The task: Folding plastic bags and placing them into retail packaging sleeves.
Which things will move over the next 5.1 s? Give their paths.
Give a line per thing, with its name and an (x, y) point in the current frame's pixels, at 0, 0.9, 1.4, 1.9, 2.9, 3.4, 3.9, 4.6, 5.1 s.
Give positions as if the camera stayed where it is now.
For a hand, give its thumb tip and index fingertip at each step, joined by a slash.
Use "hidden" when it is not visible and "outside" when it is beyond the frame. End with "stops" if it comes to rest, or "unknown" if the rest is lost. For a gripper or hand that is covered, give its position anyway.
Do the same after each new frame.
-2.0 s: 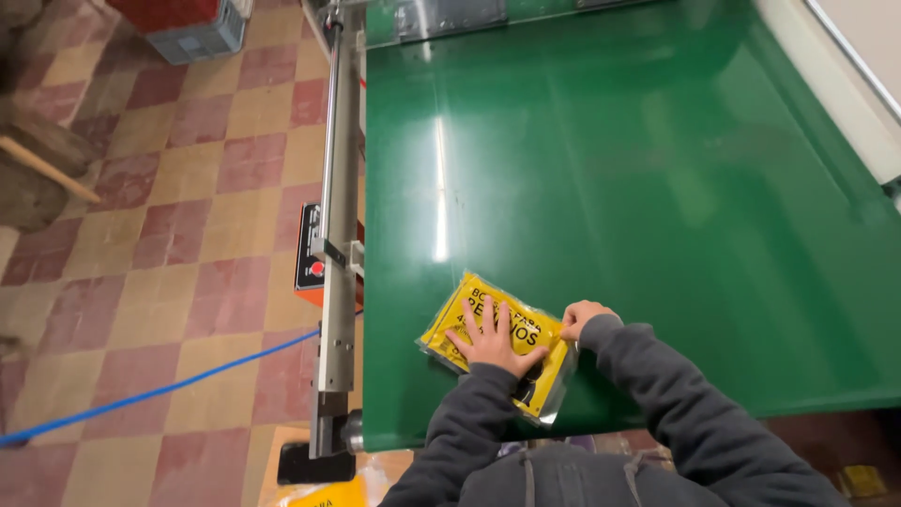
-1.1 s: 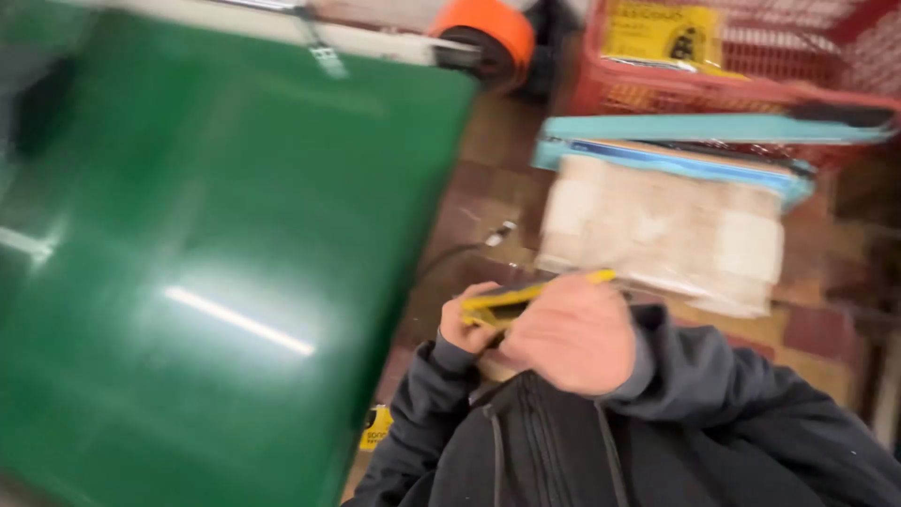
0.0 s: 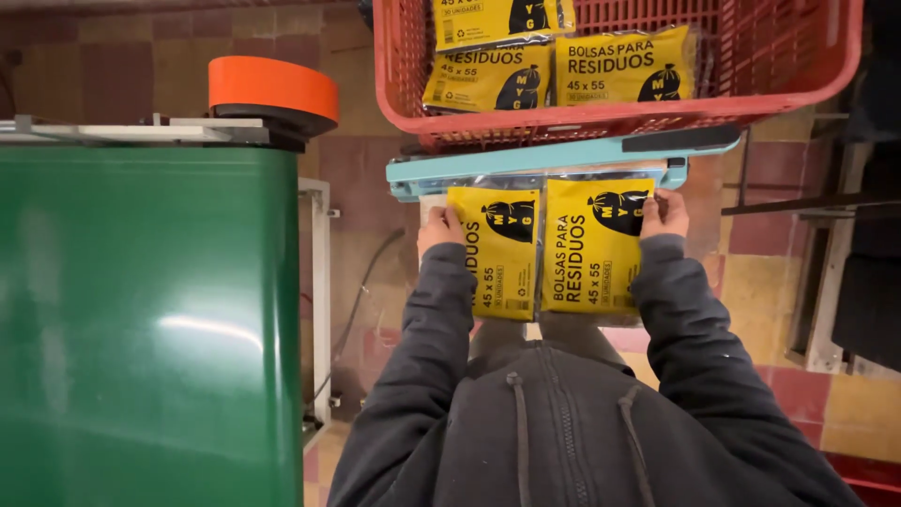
yellow pack of garbage bags: (491, 251) (498, 248) (496, 239) (491, 237) (435, 278) (462, 279) (463, 282) (456, 284) (455, 281)
yellow pack of garbage bags: (597, 246) (595, 243) (596, 235) (599, 250) (546, 291) (543, 264) (549, 269) (550, 279) (558, 290)
turquoise heat sealer: (556, 158) (556, 158) (556, 158) (558, 167) (486, 197) (493, 197) (500, 196) (501, 182) (497, 182)
left hand: (452, 204)/(448, 209) (491, 209)/(460, 187) (522, 219)/(466, 185) (586, 267)/(563, 206) (520, 285)/(490, 234) (529, 290)/(495, 244) (532, 292)/(496, 242) (526, 295)/(487, 244) (526, 295)/(488, 243)
right hand: (649, 196)/(654, 189) (552, 252)/(560, 205) (546, 235)/(552, 190) (607, 161)/(615, 147) (561, 203)/(555, 189) unknown

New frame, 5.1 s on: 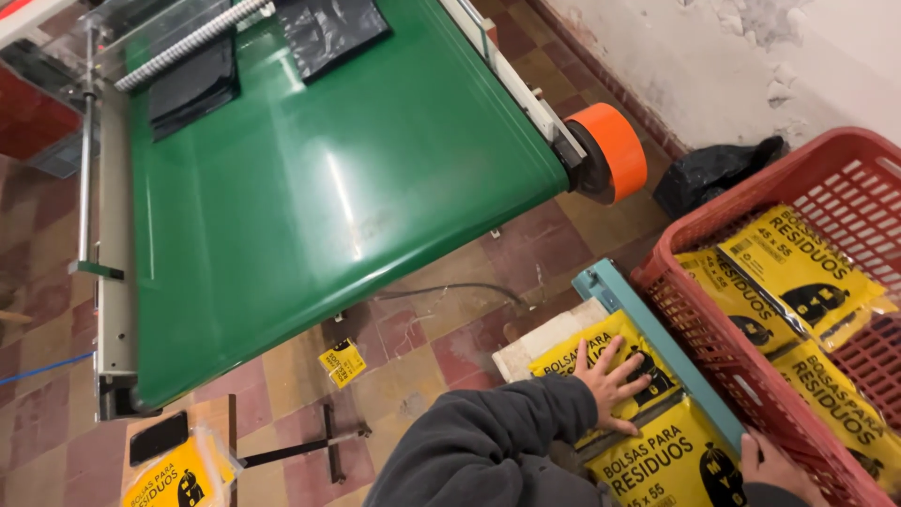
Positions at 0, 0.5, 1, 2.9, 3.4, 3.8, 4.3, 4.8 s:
yellow pack of garbage bags: (598, 369) (603, 369) (624, 385) hidden hidden hidden hidden hidden
yellow pack of garbage bags: (664, 462) (666, 471) (688, 473) hidden hidden hidden hidden hidden
turquoise heat sealer: (673, 359) (686, 377) (636, 298) stops
stack of black plastic bags: (194, 82) (194, 82) (194, 82) (194, 82) (149, 183) (154, 185) (151, 190) (137, 180)
left hand: (636, 436)/(650, 375) (634, 434)/(649, 377) (632, 382)/(618, 327) (307, 318)/(300, 307) (215, 255)/(213, 243) (227, 259)/(225, 257) (222, 268)/(208, 252) (191, 280)/(188, 272)
right hand: (741, 432)/(748, 434) (743, 440)/(749, 433) (737, 478)/(761, 462) (632, 264)/(621, 245) (279, 221)/(289, 213) (286, 222)/(296, 200) (281, 225)/(305, 229) (298, 217)/(307, 191)

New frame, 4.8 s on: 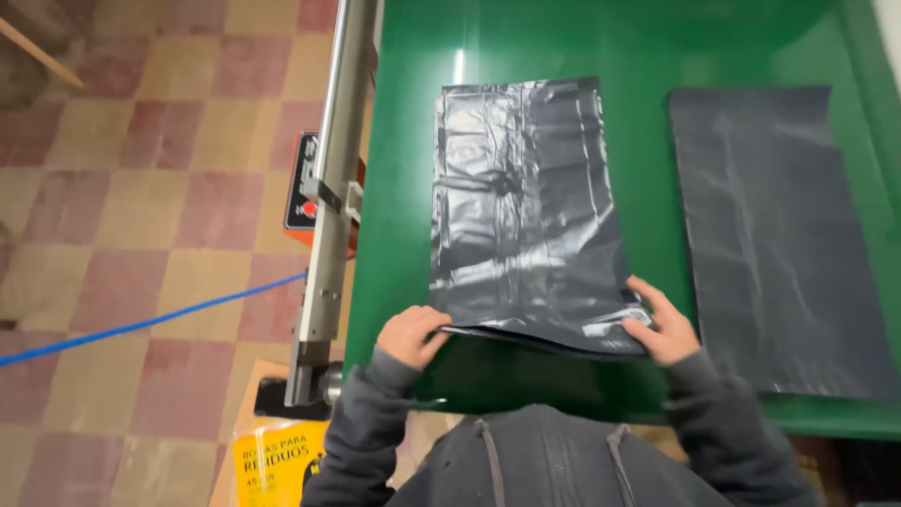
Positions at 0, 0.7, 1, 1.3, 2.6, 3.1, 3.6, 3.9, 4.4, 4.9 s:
stack of black plastic bags: (528, 218) (538, 252) (539, 280) (537, 288) (564, 317) (506, 297) (502, 314) stops
stack of black plastic bags: (774, 239) (774, 239) (774, 239) (774, 239) (774, 239) (759, 266) (766, 249) (763, 251) (700, 254) (744, 281)
left hand: (446, 331)/(447, 318) (469, 228)/(461, 228) (470, 229)/(457, 231) (445, 231)/(441, 228) (517, 298)/(513, 302) (624, 315)/(615, 293) (739, 392)/(743, 357) (757, 318)/(747, 306) (651, 233)/(647, 235) (669, 236)/(651, 240)
right hand: (627, 316)/(640, 275) (580, 169)/(590, 139) (603, 228)/(595, 210) (598, 311)/(586, 286) (587, 356)/(581, 356) (846, 371)/(891, 374) (899, 357)/outside outside (784, 153)/(800, 114) (889, 278)/(883, 260)

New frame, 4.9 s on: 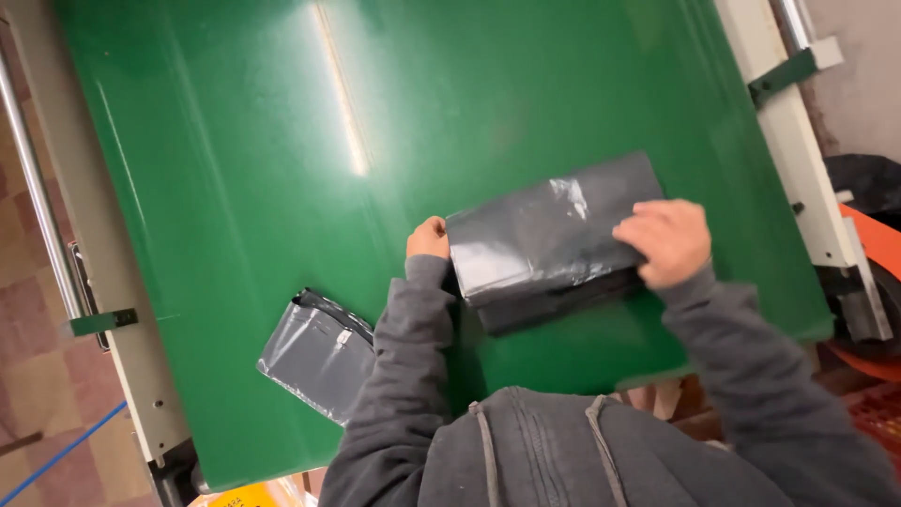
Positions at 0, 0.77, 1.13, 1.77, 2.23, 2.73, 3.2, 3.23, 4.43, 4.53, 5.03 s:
stack of black plastic bags: (556, 242) (571, 257) (597, 278) (640, 300) (563, 276) hidden hidden hidden (509, 346) (510, 344) (501, 333)
yellow printed packaging sleeve: hidden hidden hidden hidden hidden outside outside outside (460, 249) (461, 258) (453, 259)
left hand: (458, 225)/(446, 233) (531, 362)/(518, 306) (568, 337)/(565, 329) (594, 323)/(578, 302) outside outside outside outside (508, 326)/(507, 302) (506, 328)/(509, 309) (426, 330)/(415, 324)
right hand: (638, 243)/(621, 228) (550, 337)/(551, 281) (585, 380)/(571, 358) (656, 331)/(710, 283) (532, 323)/(552, 309) unknown

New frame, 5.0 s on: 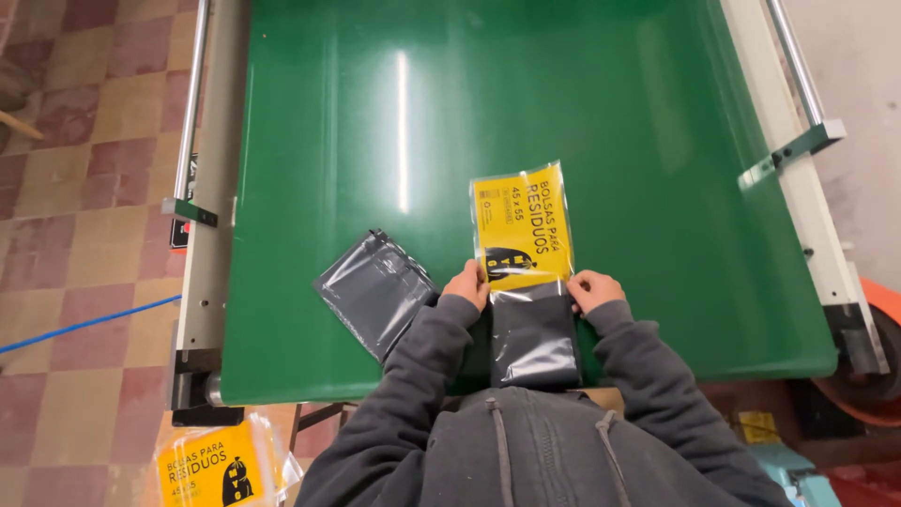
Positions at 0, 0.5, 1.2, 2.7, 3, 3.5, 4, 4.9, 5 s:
stack of black plastic bags: (376, 292) (376, 292) (396, 302) (474, 317) (481, 337) (496, 385) (459, 366) (419, 384) (412, 385)
stack of black plastic bags: (534, 332) (542, 376) hidden hidden hidden hidden hidden hidden hidden
yellow printed packaging sleeve: (522, 230) (538, 306) (542, 267) hidden hidden (536, 294) stops
yellow printed packaging sleeve: hidden hidden hidden (222, 479) (182, 484) (346, 282) (345, 280) (353, 282) (352, 284)
left hand: (487, 283)/(478, 275) (483, 352)/(486, 344) (358, 273)/(337, 251) (253, 476)/(253, 473) (195, 479)/(199, 476) (384, 326)/(380, 316) (395, 316)/(392, 312) (387, 347)/(383, 335) (359, 357)/(349, 345)
right hand: (569, 284)/(569, 290) (590, 354)/(590, 362) (507, 291)/(513, 287) (475, 321)/(481, 307) (479, 337)/(483, 324) (506, 379)/(506, 357) (469, 366)/(475, 345) (421, 350)/(429, 332) (427, 333)/(431, 324)

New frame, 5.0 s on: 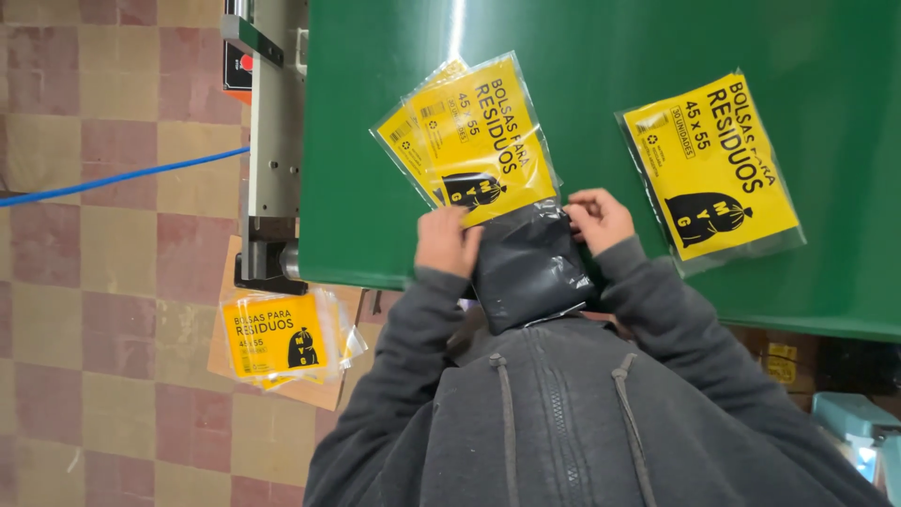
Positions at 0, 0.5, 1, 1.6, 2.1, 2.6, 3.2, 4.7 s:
stack of black plastic bags: (531, 265) (526, 271) (562, 282) hidden hidden hidden hidden hidden
yellow printed packaging sleeve: (483, 141) (497, 167) (541, 240) (653, 195) (614, 138) (586, 97) (576, 172) (650, 144)
yellow printed packaging sleeve: (404, 138) (404, 138) (404, 138) (421, 184) (388, 224) (247, 358) (291, 314) (398, 264)
left hand: (488, 229)/(478, 213) (464, 250)/(458, 253) (478, 287)/(477, 309) (472, 275)/(453, 234) (441, 266)/(438, 263) (309, 337)/(297, 327) (329, 316)/(322, 298) (709, 179)/(698, 90)
right hand: (564, 210)/(565, 200) (574, 227)/(574, 233) (641, 260)/(629, 268) (765, 182)/(762, 215) unknown

